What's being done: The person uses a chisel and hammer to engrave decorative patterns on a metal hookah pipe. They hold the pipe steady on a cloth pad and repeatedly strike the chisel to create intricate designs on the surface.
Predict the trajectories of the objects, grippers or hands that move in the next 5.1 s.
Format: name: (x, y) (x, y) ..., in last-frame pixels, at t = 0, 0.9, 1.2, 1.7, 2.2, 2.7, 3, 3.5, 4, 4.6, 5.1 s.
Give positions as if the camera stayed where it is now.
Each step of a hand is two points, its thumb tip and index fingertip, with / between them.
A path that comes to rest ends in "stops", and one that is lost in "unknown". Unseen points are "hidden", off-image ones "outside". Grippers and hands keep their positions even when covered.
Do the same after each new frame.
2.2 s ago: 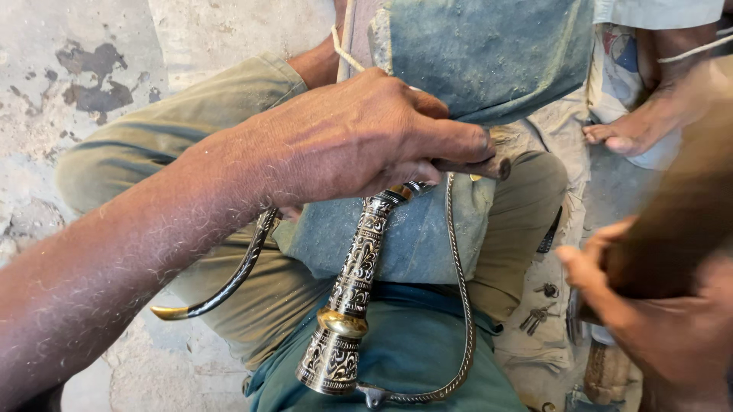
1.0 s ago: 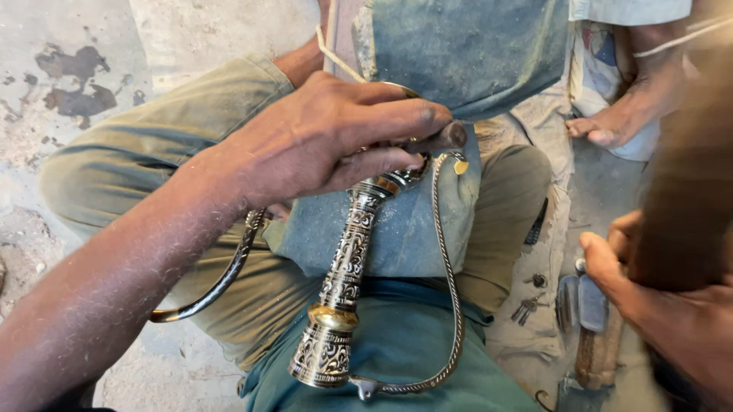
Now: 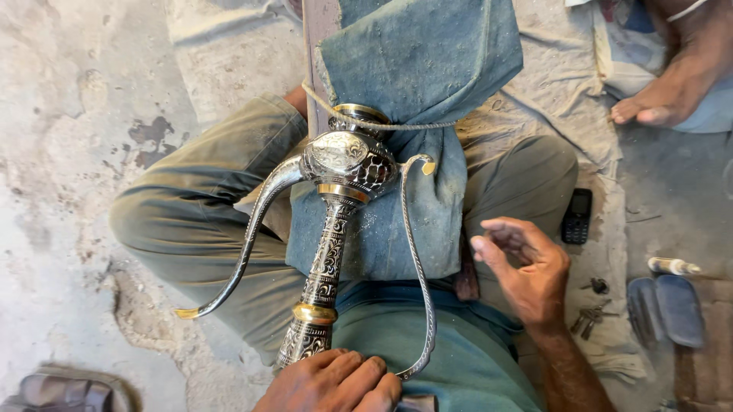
small steel chisel: (410, 403) (404, 386) outside (298, 237) (64, 258) (239, 271) (249, 280) (224, 285) (234, 298) (256, 274) (253, 273)
engraved metal hookah vessel with spout and handle: (334, 232) (336, 239) (342, 244) (480, 307) (339, 244) (329, 238) (340, 233) (340, 235) (352, 235) (307, 227) (316, 218)
blue-green cloth pad: (407, 109) (407, 109) (407, 109) (407, 109) (407, 109) (407, 109) (407, 109) (407, 109) (407, 109) (378, 68) (390, 55)
left hand: (384, 391)/(388, 378) (391, 375)/(384, 374) (396, 393)/(387, 393) (362, 306)/(365, 274) (52, 274)/(110, 268) (243, 269)/(256, 270) (253, 276)/(264, 277) (231, 281)/(242, 279) (244, 291)/(253, 281) (262, 269)/(272, 258) (269, 274)/(277, 263)
right hand: (478, 245)/(486, 227) (453, 235)/(443, 237) (454, 237)/(445, 235) (412, 332)/(391, 319) (418, 288)/(395, 261) (422, 284)/(399, 251) (436, 285)/(416, 252) (444, 289)/(433, 262) (462, 280)/(451, 261) (428, 70)/(450, 39) (308, 68)/(316, 42)

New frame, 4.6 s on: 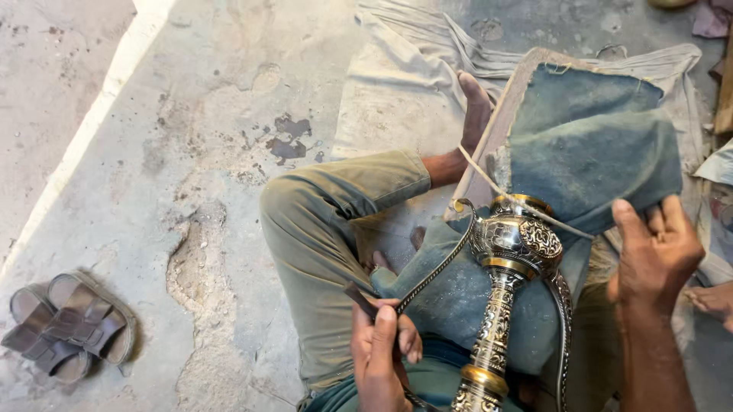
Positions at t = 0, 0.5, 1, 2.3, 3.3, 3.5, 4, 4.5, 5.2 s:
small steel chisel: (372, 310) (373, 309) (400, 254) (578, 226) (592, 231) stops
engraved metal hookah vessel with spout and handle: (500, 300) (515, 296) (534, 308) stops
blue-green cloth pad: (567, 189) (591, 187) (575, 180) stops
left hand: (384, 309)/(391, 300) (392, 317)/(396, 308) (412, 273)/(416, 254) (572, 253)/(600, 201) (577, 259)/(618, 216) (575, 262)/(611, 220) (573, 262)/(610, 221) (577, 263)/(614, 223) (575, 260)/(615, 217)
right hand: (608, 210)/(627, 195) (487, 155)/(501, 139) (697, 237)/(711, 215) outside outside outside outside outside outside

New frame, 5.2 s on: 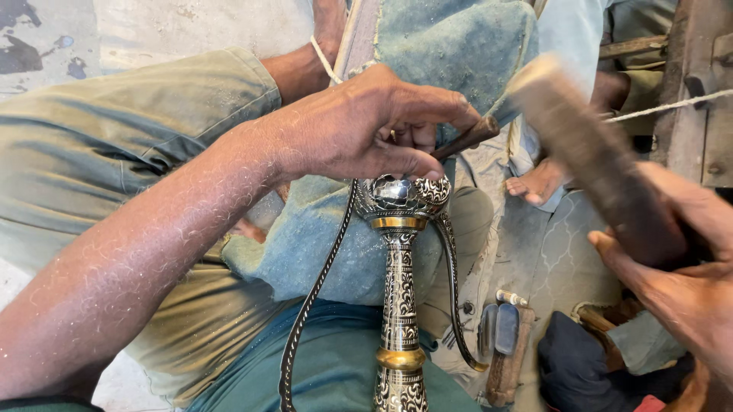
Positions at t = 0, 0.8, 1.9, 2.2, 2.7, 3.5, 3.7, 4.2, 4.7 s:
small steel chisel: (460, 143) (457, 140) (440, 112) (438, 114) (444, 118) (441, 119) (440, 123) (442, 124) (446, 125)
wooden mallet stick: (601, 166) (602, 176) (638, 76) (646, 66) (699, 87) (634, 79) (592, 104) (672, 96) (603, 132)
left hand: (438, 177)/(481, 122) (440, 174)/(477, 118) (440, 138)/(456, 86) (438, 141)/(457, 82) (443, 146)/(457, 91) (441, 150)/(457, 93) (442, 150)/(461, 94) (442, 154)/(468, 105) (443, 158)/(469, 110)
right hand: (607, 250)/(615, 201) (623, 243)/(616, 220) (617, 172)/(623, 125) (612, 160)/(623, 116) (603, 167)/(608, 118) (622, 174)/(629, 144) (621, 186)/(632, 148) (622, 181)/(630, 180) (633, 164)/(633, 165)

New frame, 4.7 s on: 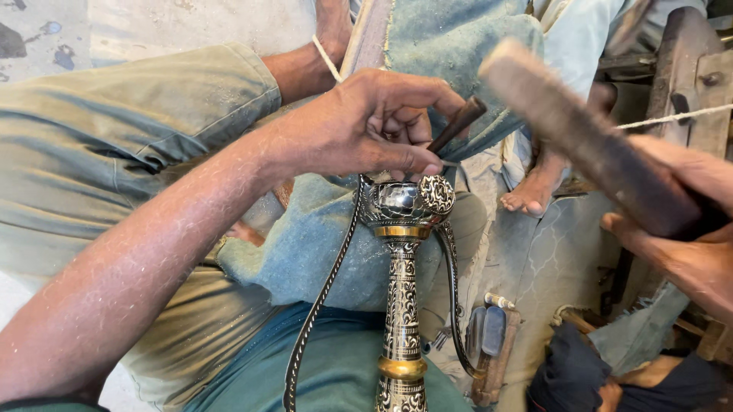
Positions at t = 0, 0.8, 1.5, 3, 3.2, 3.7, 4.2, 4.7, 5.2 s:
small steel chisel: (447, 136) (445, 128) (353, 66) (467, 202) (468, 198) (475, 215) (481, 230) (501, 238) (477, 228)
wooden mallet stick: (596, 143) (652, 100) (591, 300) (477, 227) (481, 230) (462, 240) (476, 243) (498, 291) (454, 253)
left hand: (443, 169)/(470, 122) (439, 162)/(455, 107) (377, 87)/(374, 39) (441, 215)/(483, 186) (444, 215)/(484, 186) (444, 217)/(485, 198) (456, 233)/(494, 218) (491, 250)/(503, 233) (472, 236)/(485, 221)
right hand: (624, 176)/(623, 176) (599, 197)/(615, 153) (449, 279)/(495, 258) (481, 270)/(506, 253) (488, 269)/(513, 256) (477, 273)/(497, 264) (469, 270)/(484, 266) (453, 273)/(465, 282) (426, 283)/(444, 276)

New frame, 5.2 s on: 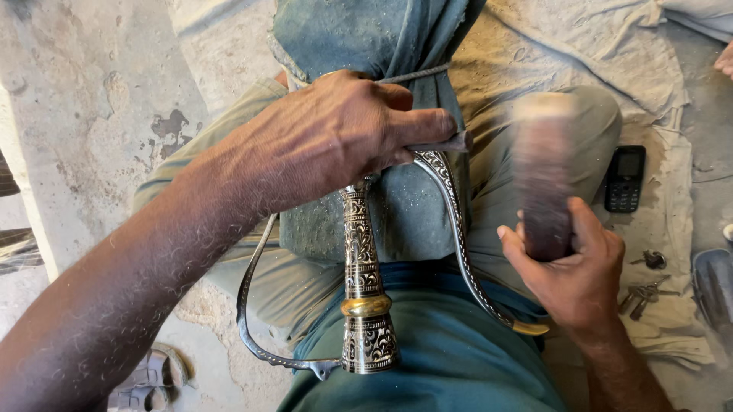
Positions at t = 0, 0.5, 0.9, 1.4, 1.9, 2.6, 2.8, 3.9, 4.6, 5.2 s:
small steel chisel: (435, 143) (438, 146) (446, 150) (285, 112) (289, 128) (296, 125) (302, 135) (246, 140) (286, 109) (313, 140)
wooden mallet stick: (545, 183) (520, 191) (543, 189) (618, 174) outside outside outside outside outside (637, 104)
left hand: (420, 157)/(457, 127) (416, 158)/(452, 129) (421, 143)/(470, 130) (302, 145)/(279, 103) (299, 156)/(279, 119) (306, 156)/(283, 110) (308, 158)/(288, 109) (267, 165)/(236, 139) (301, 153)/(283, 100) (313, 164)/(307, 116)
right hand: (506, 234)/(533, 220) (509, 231)/(534, 221) (524, 228)/(552, 228) (583, 206)/(599, 180) outside outside outside (725, 188)/outside outside outside

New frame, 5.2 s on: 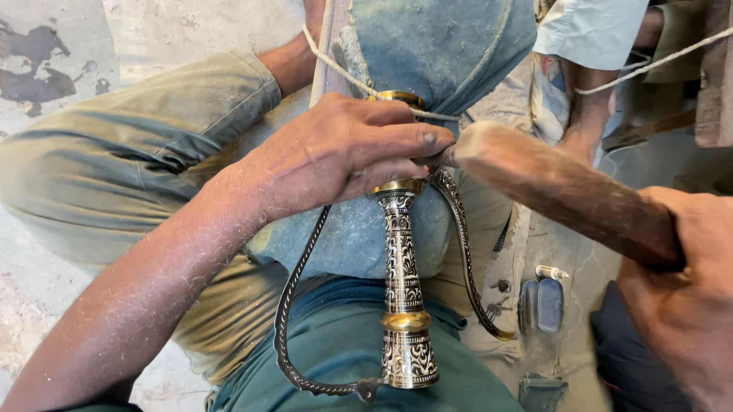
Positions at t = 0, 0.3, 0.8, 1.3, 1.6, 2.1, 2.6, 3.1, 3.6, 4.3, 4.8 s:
small steel chisel: (435, 158) (437, 159) (444, 164) (446, 158) (430, 125) (425, 115) (428, 126) (427, 127) (432, 125) (430, 123) (408, 94)
wooden mallet stick: (573, 197) (650, 179) (613, 191) (676, 235) (688, 225) (602, 122) (582, 152) (646, 114) (689, 109) (686, 107) (694, 224)
left hand: (416, 176)/(444, 138) (416, 179)/(448, 137) (417, 182)/(447, 145) (422, 178)/(453, 141) (420, 158)/(441, 113) (413, 148)/(435, 92) (416, 155)/(435, 103) (415, 157)/(438, 102) (414, 158)/(438, 102) (418, 158)/(439, 96) (408, 133)/(412, 83)
right hand: (618, 244)/(647, 217) (618, 246)/(640, 209) (612, 237)/(630, 200) (611, 216)/(646, 198) (610, 233)/(644, 203) (622, 201)/(634, 172) (623, 199)/(638, 173) (630, 205)/(647, 184) (631, 200)/(624, 201) (611, 196)/(600, 200) (687, 186)/(703, 192)

